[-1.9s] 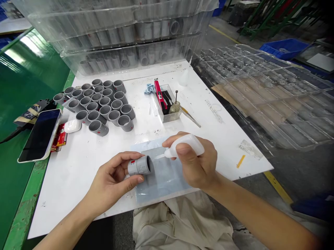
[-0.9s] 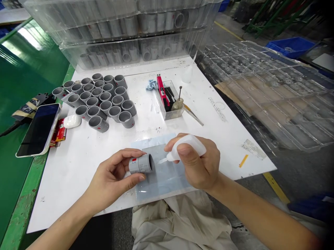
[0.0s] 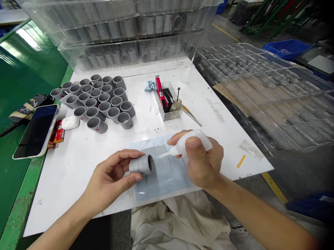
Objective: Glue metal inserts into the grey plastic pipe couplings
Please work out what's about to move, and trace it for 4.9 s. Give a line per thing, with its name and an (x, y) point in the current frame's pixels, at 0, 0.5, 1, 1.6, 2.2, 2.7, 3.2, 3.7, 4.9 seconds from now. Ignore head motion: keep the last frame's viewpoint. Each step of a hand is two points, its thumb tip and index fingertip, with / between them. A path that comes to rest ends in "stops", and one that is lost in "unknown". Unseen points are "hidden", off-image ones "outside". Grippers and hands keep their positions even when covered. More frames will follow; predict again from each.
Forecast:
white glue squeeze bottle: (190, 143) (187, 142) (186, 144) (187, 142) (180, 143) (184, 142) (184, 142) (184, 141) (230, 96)
right hand: (187, 137)/(172, 151) (182, 134)/(169, 148) (179, 136)/(168, 151) (184, 133)/(169, 150) (174, 133)/(165, 153) (180, 133)/(167, 149) (179, 133)/(167, 151) (180, 132)/(167, 147) (223, 94)/(220, 87)

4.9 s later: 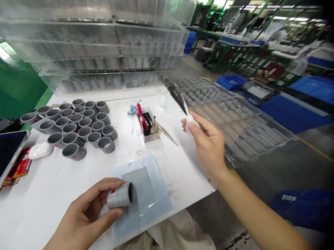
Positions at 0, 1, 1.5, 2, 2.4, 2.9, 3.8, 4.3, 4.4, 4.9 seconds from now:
white glue squeeze bottle: (192, 124) (173, 120) stops
round metal insert: hidden hidden hidden (176, 170) (173, 167) (172, 166) (138, 187) (137, 187) stops
right hand: (186, 123)/(185, 116) (232, 104)/(234, 104) (229, 104)/(232, 104) (186, 169)/(178, 166) (172, 138)/(175, 141) (173, 168)/(178, 167) (142, 190)/(137, 184) stops

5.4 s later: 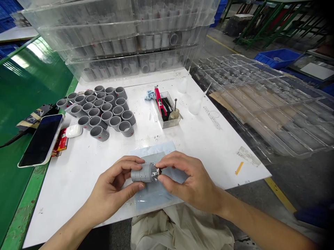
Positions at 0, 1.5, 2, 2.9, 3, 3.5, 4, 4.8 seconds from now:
grey plastic pipe coupling: (142, 173) (146, 164) (155, 167) (152, 163) (153, 164) (155, 167) (156, 171) (159, 175)
round metal insert: (155, 173) (149, 164) (157, 166) (154, 165) (155, 165) (156, 167) (159, 170) (163, 174)
thin metal rod with dark knob: (175, 105) (175, 105) (186, 98) (160, 152) (166, 151) (183, 101) (210, 127) (167, 164)
left hand: (142, 182)/(142, 170) (150, 172)/(148, 144) (160, 176)/(160, 156) (158, 172)/(156, 152) (158, 172)/(157, 152) (159, 175)/(160, 155) (159, 182)/(163, 159) (160, 183)/(169, 161)
right hand: (162, 176)/(156, 168) (176, 138)/(172, 134) (195, 91)/(192, 92) (163, 154)/(156, 155) (169, 151)/(162, 151) (186, 99)/(183, 100) (216, 121)/(212, 112) (170, 165)/(165, 168)

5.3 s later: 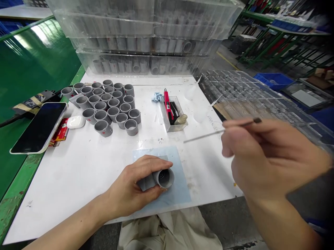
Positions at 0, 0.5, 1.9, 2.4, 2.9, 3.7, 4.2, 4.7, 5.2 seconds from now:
white glue squeeze bottle: (200, 115) hidden (214, 114) (219, 112) (218, 112) (220, 115) (201, 125) (188, 153) (181, 150)
thin metal rod with dark knob: (222, 131) (191, 111) hidden hidden hidden (185, 111) stops
grey plastic pipe coupling: (131, 127) (131, 127) (131, 127) (131, 127) (131, 127) (133, 166) (138, 166) stops
right hand: (223, 127)/(223, 128) (194, 110)/(192, 111) (211, 114)/(207, 110) (216, 116)/(209, 110) (213, 113)/(210, 106) (211, 121)/(224, 109) (182, 123)/(183, 116) (180, 155)/(166, 158) (173, 149)/(165, 160)

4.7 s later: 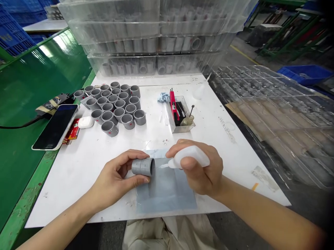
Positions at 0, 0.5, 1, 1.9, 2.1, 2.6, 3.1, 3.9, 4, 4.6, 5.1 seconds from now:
white glue squeeze bottle: (190, 157) (183, 153) (183, 152) (183, 147) (183, 146) (183, 148) (184, 145) (192, 145) (198, 145) (234, 217) (221, 204)
grey plastic pipe coupling: (143, 167) (143, 167) (143, 167) (143, 166) (143, 166) (143, 166) (143, 166) (144, 169) (143, 169) (150, 184) (150, 186)
left hand: (149, 177)/(146, 157) (149, 178)/(147, 158) (149, 178)/(148, 158) (149, 175)/(147, 156) (149, 175)/(147, 156) (149, 175)/(147, 156) (149, 176)/(147, 156) (148, 177)/(149, 159) (147, 175)/(148, 158) (154, 194)/(155, 176) (154, 199)/(157, 182)
right hand: (181, 158)/(168, 161) (174, 152)/(167, 162) (176, 148)/(169, 164) (177, 141)/(173, 163) (177, 140)/(170, 157) (176, 142)/(168, 158) (178, 140)/(168, 154) (189, 140)/(172, 148) (203, 137)/(179, 145) (237, 215)/(206, 196) (217, 200)/(198, 191)

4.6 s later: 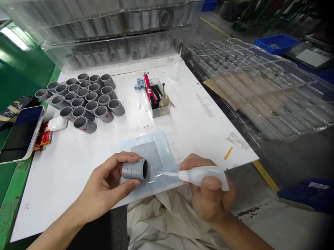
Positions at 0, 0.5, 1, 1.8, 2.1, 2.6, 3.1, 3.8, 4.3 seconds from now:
white glue squeeze bottle: (205, 177) (195, 169) (194, 169) (199, 163) (197, 161) (194, 160) (193, 161) (199, 157) (197, 155)
left hand: (138, 177)/(137, 160) (139, 181)/(138, 165) (139, 183)/(139, 166) (138, 180)/(139, 165) (136, 179)/(138, 168) (136, 180)/(137, 168) (137, 180)/(138, 170) (137, 181)/(138, 161) (137, 180)/(137, 173)
right hand: (206, 174)/(182, 166) (191, 167)/(175, 163) (188, 167)/(175, 164) (202, 159)/(179, 158) (200, 154)/(176, 155) (195, 153)/(175, 155) (192, 154)/(174, 159) (205, 147)/(179, 152) (202, 147)/(178, 151)

